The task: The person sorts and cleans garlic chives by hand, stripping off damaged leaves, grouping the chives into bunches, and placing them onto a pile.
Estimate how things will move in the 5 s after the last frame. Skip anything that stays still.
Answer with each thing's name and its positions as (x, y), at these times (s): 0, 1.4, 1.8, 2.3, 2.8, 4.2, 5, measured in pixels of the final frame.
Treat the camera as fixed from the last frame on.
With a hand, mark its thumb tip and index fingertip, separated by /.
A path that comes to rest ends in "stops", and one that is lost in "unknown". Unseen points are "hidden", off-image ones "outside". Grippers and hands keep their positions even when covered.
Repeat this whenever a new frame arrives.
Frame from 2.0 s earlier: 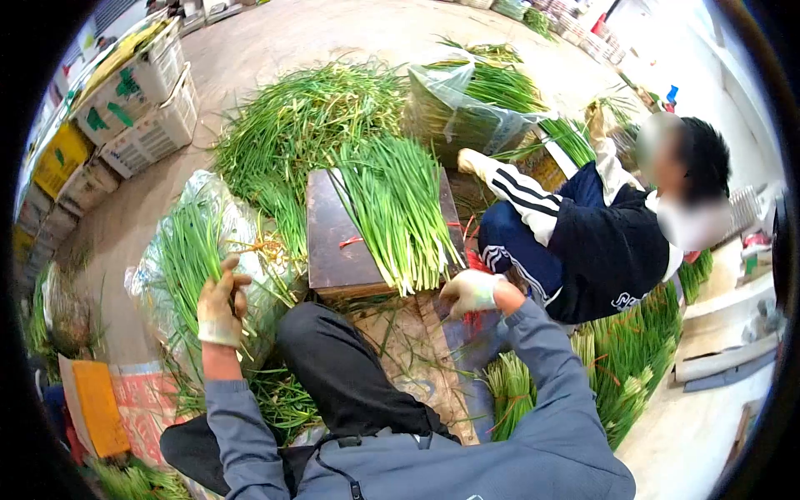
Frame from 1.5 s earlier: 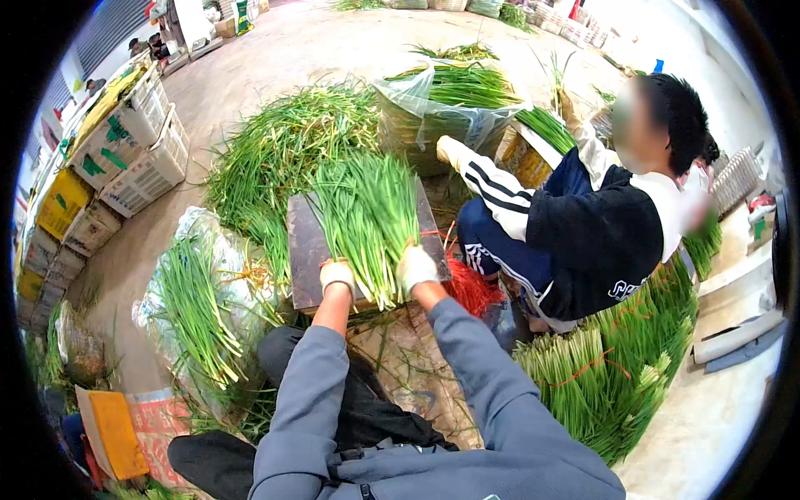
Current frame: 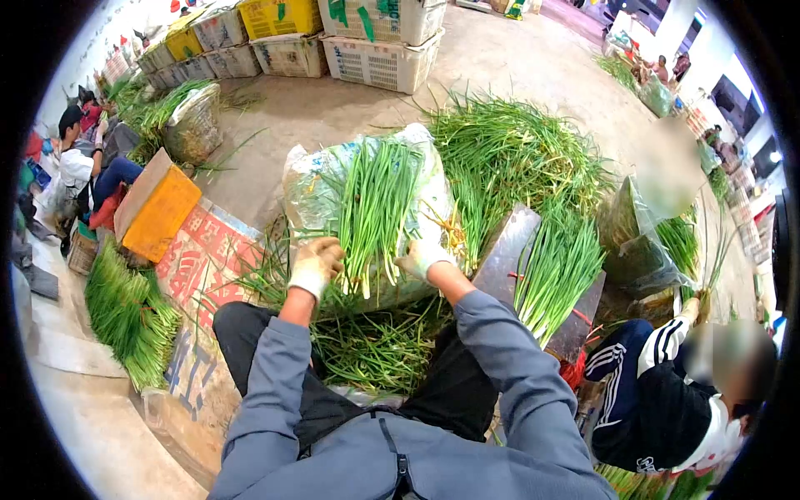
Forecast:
loose bundle of untrimmed garlic chives: (374, 210) (354, 224) stops
bunch of trimmed garlic chives: hidden hidden (311, 246) (323, 253) (307, 244) (341, 258) (230, 265)
left hand: (338, 248)/(339, 242) (367, 292)/(372, 292) (309, 266)/(323, 265) (322, 278)/(335, 276) (320, 266)/(324, 263) (355, 295)/(352, 286) (242, 274)/(242, 263)
right hand: (398, 261)/(413, 258) (370, 307)/(370, 306) (379, 357)/(383, 350) (339, 315)/(344, 312) (374, 288)/(391, 289) (370, 296)/(371, 290) (338, 303)/(349, 293)

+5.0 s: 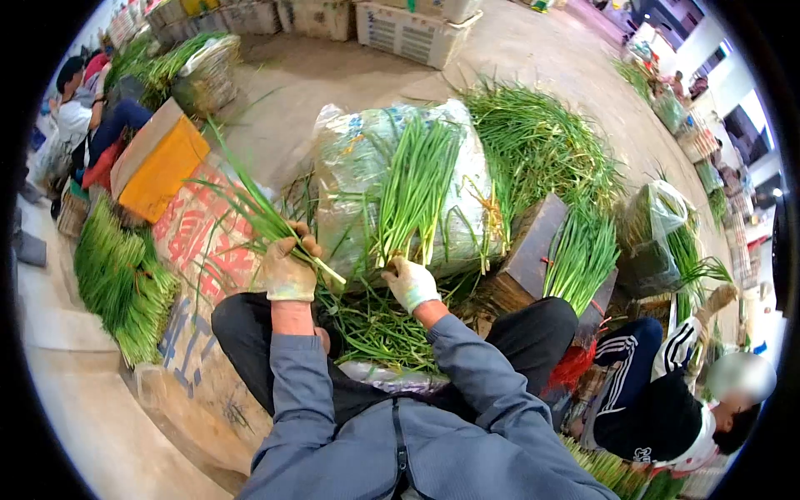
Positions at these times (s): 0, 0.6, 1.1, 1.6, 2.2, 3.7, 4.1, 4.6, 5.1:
bunch of trimmed garlic chives: (275, 225) (274, 216) (306, 219) (312, 211) (403, 224) (391, 231) (360, 221) (338, 225) (313, 224)
left hand: (291, 237)/(291, 224) (290, 240)/(294, 224) (314, 244)/(321, 230) (319, 224)/(334, 224) (416, 262)/(399, 260) (404, 270)/(394, 271) (368, 239)/(372, 243) (346, 245)/(350, 241) (331, 229)/(331, 228)
right hand: (386, 276)/(397, 265) (365, 321)/(362, 316) (366, 306)/(361, 301) (429, 248)/(435, 251) (405, 298)/(418, 294) (405, 281)/(402, 288) (481, 279)/(471, 276) (549, 236)/(532, 242) (449, 360)/(455, 342)

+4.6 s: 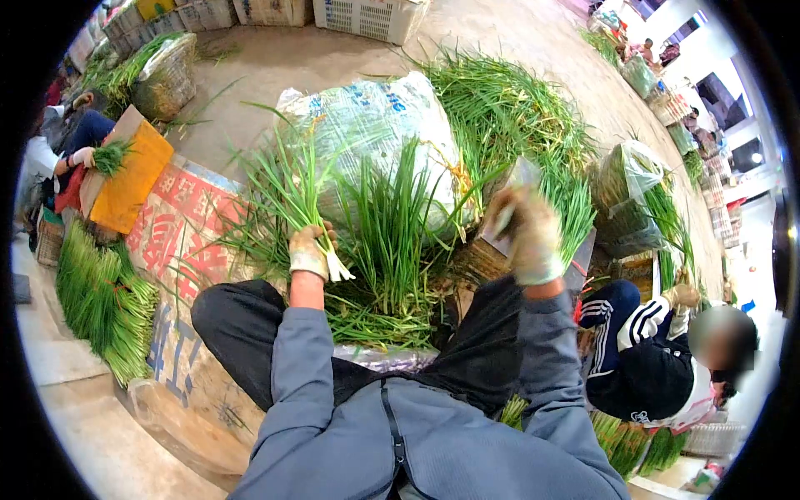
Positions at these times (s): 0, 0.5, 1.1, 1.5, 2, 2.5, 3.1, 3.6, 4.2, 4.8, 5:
loose bundle of untrimmed garlic chives: (390, 235) (390, 235) (375, 190) (352, 144) (371, 171) stops
bunch of trimmed garlic chives: (304, 206) (277, 208) (251, 214) (258, 196) (245, 216) (334, 184) (309, 196) (308, 201) (308, 200) (268, 198) (229, 218)
left hand: (314, 226)/(317, 222) (296, 211)/(296, 210) (284, 223)/(274, 215) (278, 207)/(281, 201) (279, 219)/(280, 225) (365, 221)/(359, 224) (339, 218)/(335, 218) (331, 230)/(336, 225) (334, 226)/(325, 225) (297, 206)/(291, 208) (271, 220)/(263, 219)
right hand: (520, 193)/(504, 201) (432, 332)/(437, 314) (371, 262)/(379, 252) (380, 204)/(397, 178) (374, 229)/(385, 227) (374, 248)/(383, 251) (428, 222)/(425, 222) (363, 240)/(356, 245) (423, 331)/(422, 320) (367, 252)/(375, 250) (352, 238)/(362, 240)

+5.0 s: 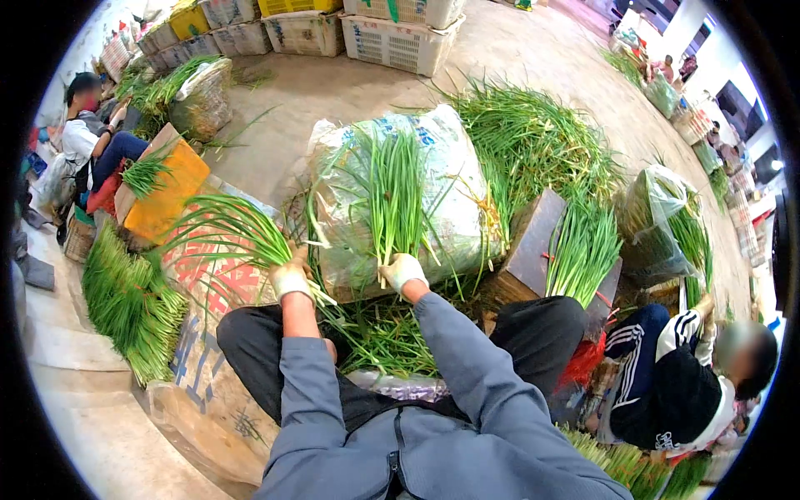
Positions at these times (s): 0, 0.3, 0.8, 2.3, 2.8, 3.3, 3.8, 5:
bunch of trimmed garlic chives: (262, 241) (346, 228) (374, 221) (327, 228) (292, 238) (282, 250) (321, 268) (297, 266)
left hand: (303, 246)/(295, 244) (372, 255)/(361, 255) (391, 262)/(392, 264) (339, 256)/(341, 256) (317, 254)/(317, 261) (315, 270)/(312, 264) (356, 306)/(355, 303) (334, 286)/(320, 282)
right hand: (379, 267)/(390, 269) (384, 293)/(398, 292) (397, 275)/(393, 274) (382, 335)/(382, 332) (421, 340)/(425, 335) (383, 334)/(388, 326) (380, 315)/(376, 309) (372, 333)/(379, 314)

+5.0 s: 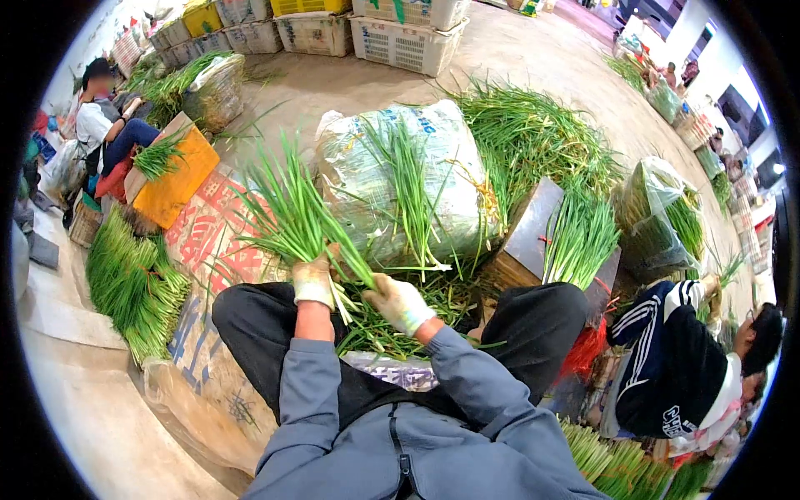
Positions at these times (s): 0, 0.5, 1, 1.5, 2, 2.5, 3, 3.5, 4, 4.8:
bunch of trimmed garlic chives: (300, 225) (307, 213) (322, 211) (332, 219) (351, 210) (332, 202) (326, 206) (335, 212) (340, 212) (351, 209)
left hand: (334, 247)/(321, 244) (340, 258)/(327, 248) (339, 236)/(338, 233) (360, 236)/(359, 238) (383, 241)/(372, 236) (355, 233)/(354, 233) (351, 228)/(352, 233) (364, 242)/(361, 241) (370, 241)/(368, 241) (374, 249)/(373, 244)
right hand: (369, 293)/(377, 276) (374, 260)/(376, 253) (369, 310)/(373, 303) (418, 248)/(425, 247) (403, 280)/(408, 280) (380, 305)/(378, 283) (417, 250)/(422, 250) (416, 250)/(418, 249) (390, 268)/(393, 276) (392, 289)/(397, 296)

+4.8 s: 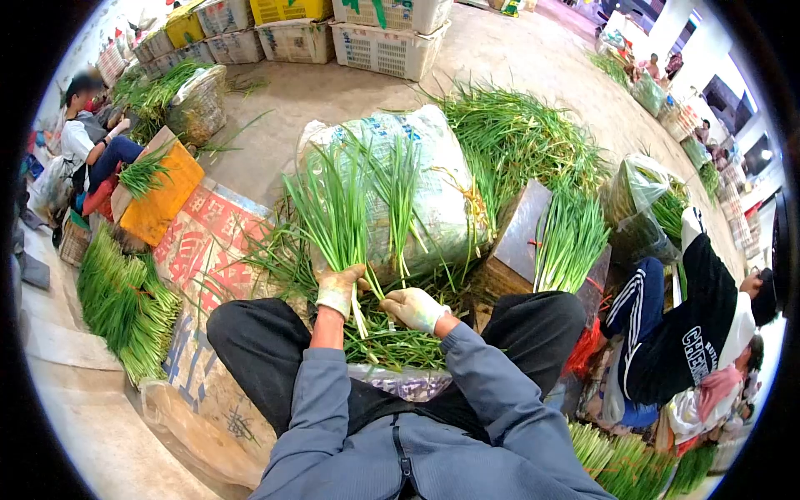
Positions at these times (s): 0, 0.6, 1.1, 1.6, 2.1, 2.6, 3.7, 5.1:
bunch of trimmed garlic chives: (338, 225) (335, 225) (315, 225) (312, 223) (343, 223) (326, 225) (338, 232) (623, 188)
left hand: (363, 265)/(362, 260) (361, 266)/(357, 268) (343, 256)/(339, 254) (343, 250)/(339, 244) (369, 258)/(364, 244) (355, 251)/(353, 249) (366, 272)/(362, 254) (423, 272)/(414, 250)
right hand: (383, 305)/(389, 311) (403, 294)/(401, 299) (396, 339)/(392, 333) (408, 262)/(411, 264) (386, 284)/(393, 283) (405, 254)/(402, 265) (448, 253)/(453, 245) (611, 208)/(614, 202)

